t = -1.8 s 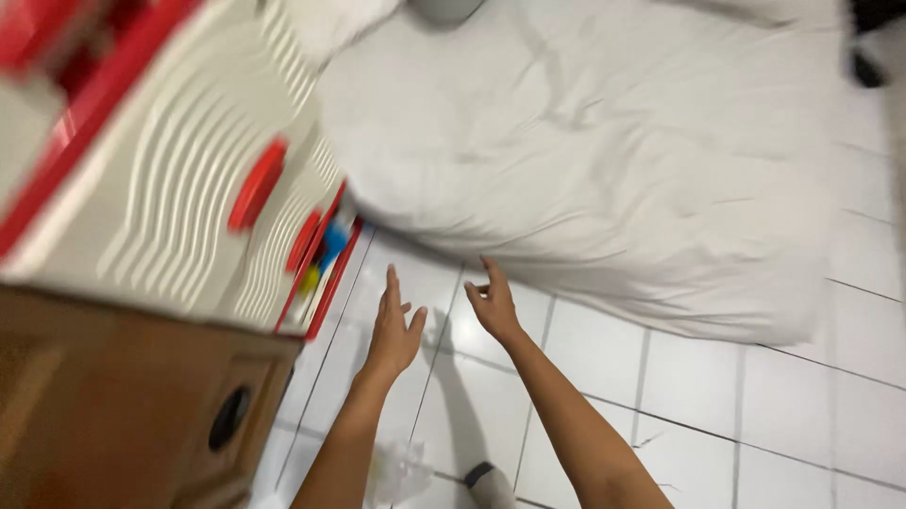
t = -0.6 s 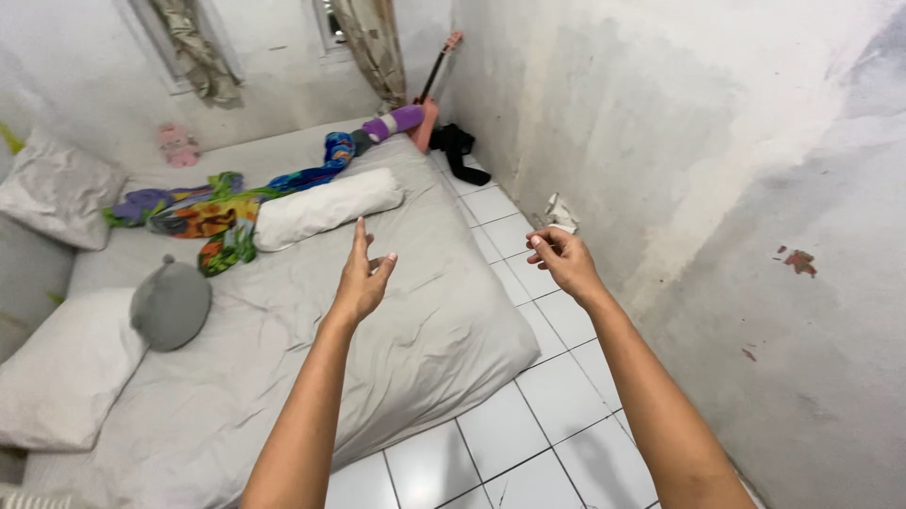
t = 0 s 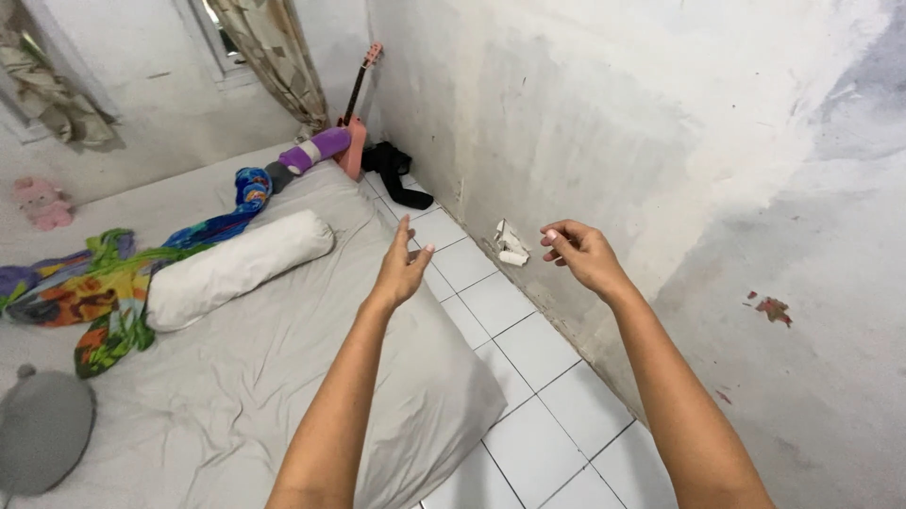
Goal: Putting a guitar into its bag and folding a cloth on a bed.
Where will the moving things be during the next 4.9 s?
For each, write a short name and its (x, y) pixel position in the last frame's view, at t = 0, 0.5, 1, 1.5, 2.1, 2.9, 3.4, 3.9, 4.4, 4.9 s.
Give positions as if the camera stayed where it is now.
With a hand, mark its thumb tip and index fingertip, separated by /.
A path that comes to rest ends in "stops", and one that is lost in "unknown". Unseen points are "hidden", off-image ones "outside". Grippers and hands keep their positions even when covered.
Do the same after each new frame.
black guitar bag: (389, 168) (389, 168) (389, 168) (389, 168) (389, 168) (389, 168) (389, 168) (389, 168) (389, 168) (402, 155)
left hand: (432, 246)/(402, 214) (481, 169)/(461, 148) (471, 126)/(446, 119) (403, 96)/(381, 92) (358, 76)/(341, 78) (320, 70)/(308, 77) (320, 77)/(312, 81) (352, 122)/(348, 126) (368, 158)/(366, 160) (370, 163)/(367, 165)
right hand: (549, 232)/(543, 234) (576, 158)/(569, 166) (552, 98)/(545, 106) (468, 49)/(463, 57) (410, 40)/(408, 48) (359, 47)/(358, 54) (363, 65)/(362, 71) (390, 115)/(391, 120) (415, 171)/(418, 175) (414, 174)/(415, 174)

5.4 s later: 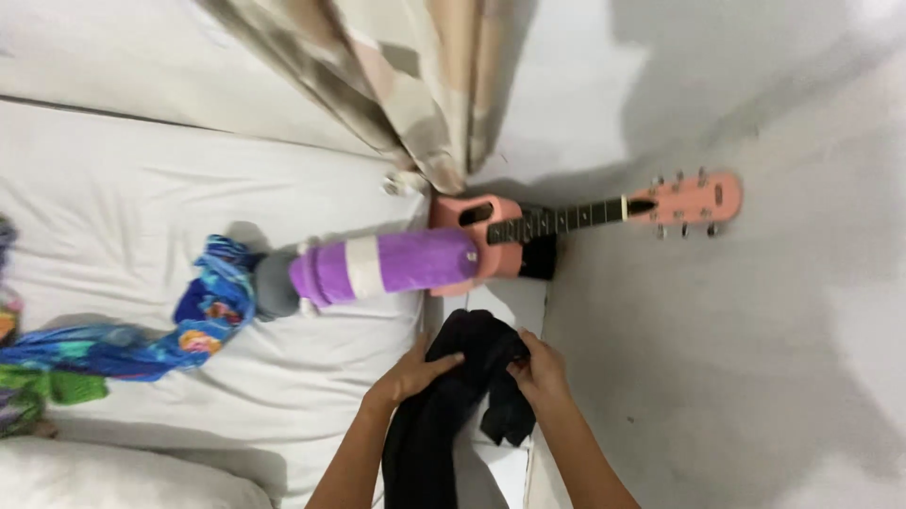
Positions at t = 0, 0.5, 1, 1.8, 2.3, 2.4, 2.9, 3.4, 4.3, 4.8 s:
black guitar bag: (453, 382) (355, 358) (194, 221) (180, 204) (154, 165) (150, 174) (177, 219) (146, 208) stops
purple plush bolster toy: (368, 266) (368, 266) (368, 266) (368, 266) (368, 266) (368, 266) (368, 266) (375, 325) (318, 366) outside
left hand: (459, 358)/(425, 329) (329, 340)/(335, 325) (122, 307)/(130, 285) (87, 224)/(161, 211) (82, 200)/(114, 233) (77, 202)/(91, 207) (244, 343)/(212, 359) (296, 365)/(274, 370) (222, 429)/(199, 475) outside
right hand: (522, 331)/(517, 335) (455, 277)/(446, 236) (405, 141)/(350, 171) (324, 223)/(332, 197) (304, 176)/(314, 171) (299, 180)/(308, 176) (354, 276)/(349, 248) (388, 347)/(374, 304) (276, 363)/(278, 353) outside

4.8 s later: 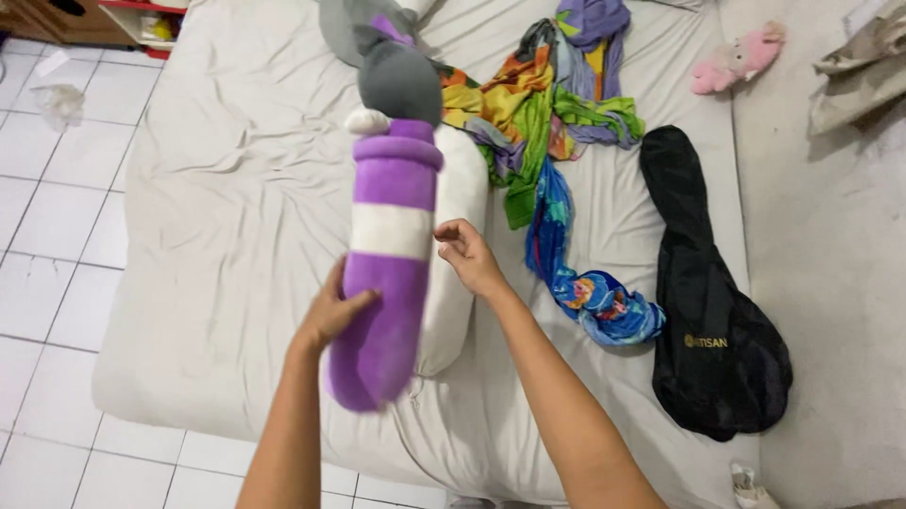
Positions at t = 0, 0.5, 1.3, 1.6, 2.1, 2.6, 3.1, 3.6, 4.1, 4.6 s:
left hand: (378, 296)/(357, 260) (478, 369)/(480, 329) outside outside outside outside outside outside/(897, 452) outside (902, 403)/(882, 398)
right hand: (441, 244)/(439, 237) (513, 346)/(506, 340) outside outside outside outside outside (882, 500)/(890, 483) (863, 449)/(905, 424) (841, 413)/(881, 388)

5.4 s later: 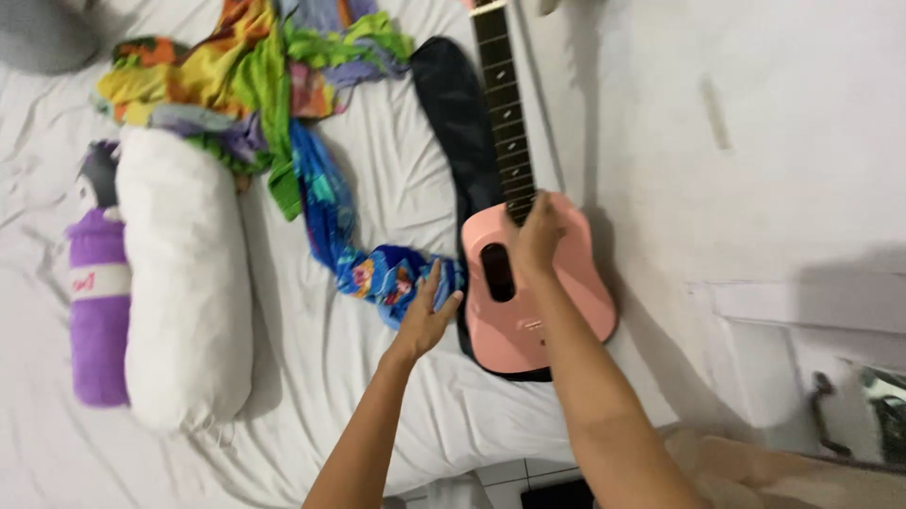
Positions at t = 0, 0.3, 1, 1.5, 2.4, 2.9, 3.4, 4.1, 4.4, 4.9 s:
blue cartoon-print blanket: (357, 269) (357, 269) (372, 252) (68, 482) hidden hidden hidden outside outside hidden
left hand: (461, 295)/(436, 261) (391, 285)/(368, 261) (352, 339)/(343, 327) (315, 356)/(316, 329) (194, 332)/(106, 260) outside/(225, 419) unknown
right hand: (505, 208)/(530, 195) (467, 251)/(479, 234) (418, 333)/(427, 319) (290, 479)/(330, 459) unknown

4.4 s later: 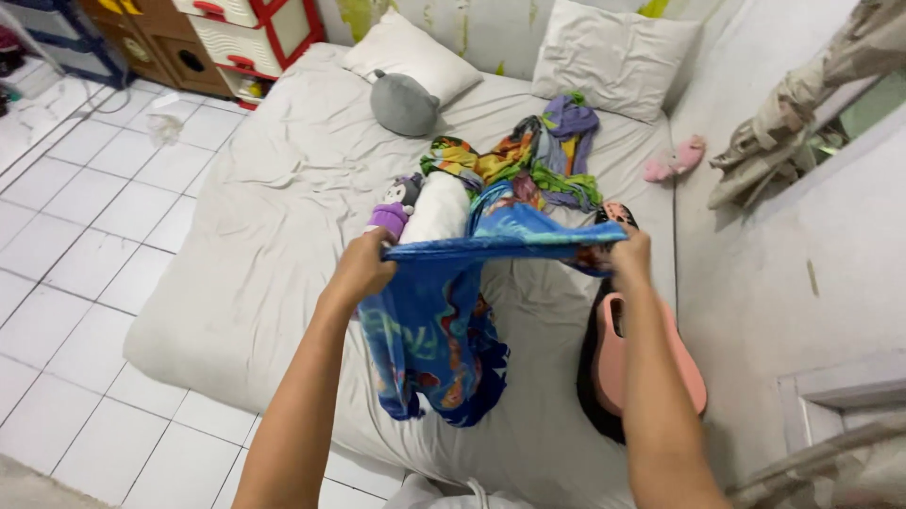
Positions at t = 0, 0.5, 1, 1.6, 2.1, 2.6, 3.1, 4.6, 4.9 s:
blue cartoon-print blanket: (450, 304) (499, 314) (496, 312) (468, 264) (511, 297) (488, 299) (448, 265) (471, 284) (471, 282)
left hand: (397, 265)/(398, 241) (432, 252)/(455, 244) (494, 268)/(516, 253) (354, 179)/(351, 167) (523, 274)/(522, 232) (466, 222)/(474, 216) (343, 165)/(339, 158) (435, 219)/(448, 214) (424, 224)/(439, 226)
right hand: (606, 237)/(598, 230) (604, 313)/(586, 301) (536, 291)/(535, 267) (708, 299)/(698, 293) (563, 258)/(565, 248) (521, 294)/(525, 284) (621, 315)/(621, 309) (583, 264)/(587, 265) (618, 256)/(616, 251)

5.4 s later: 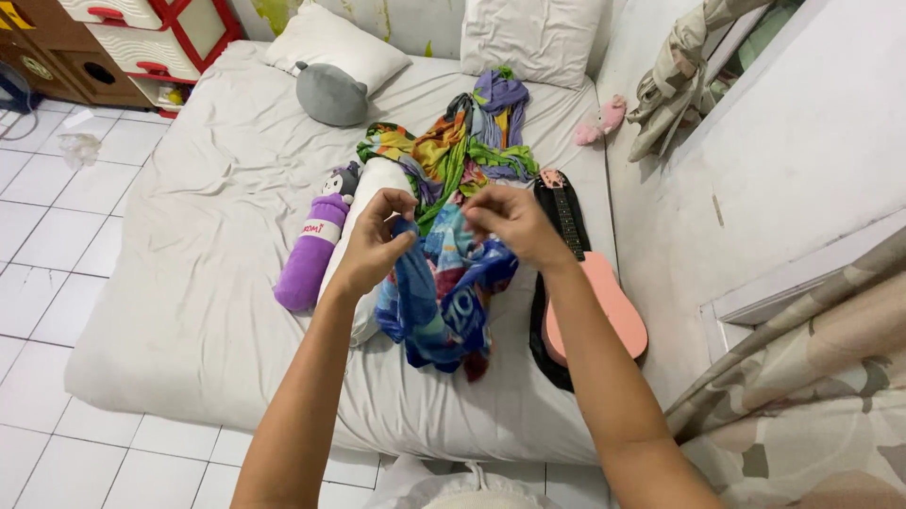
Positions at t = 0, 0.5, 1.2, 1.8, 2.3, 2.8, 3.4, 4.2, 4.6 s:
blue cartoon-print blanket: (446, 290) (441, 298) (454, 275) (455, 297) (466, 308) stops
left hand: (413, 240)/(413, 205) (424, 247)/(426, 216) (402, 289)/(394, 289) (364, 269)/(371, 277) (456, 263)/(458, 227) (465, 247)/(455, 234) (455, 244)/(451, 238) (464, 243)/(458, 229) (457, 236)/(449, 228)
right hand: (470, 211)/(468, 211) (431, 245)/(429, 234) (477, 182)/(469, 184) (487, 220)/(486, 227) (484, 243)/(484, 234) (474, 253)/(473, 234) (488, 232)/(483, 234) (480, 252)/(480, 248) (479, 257)/(481, 258)

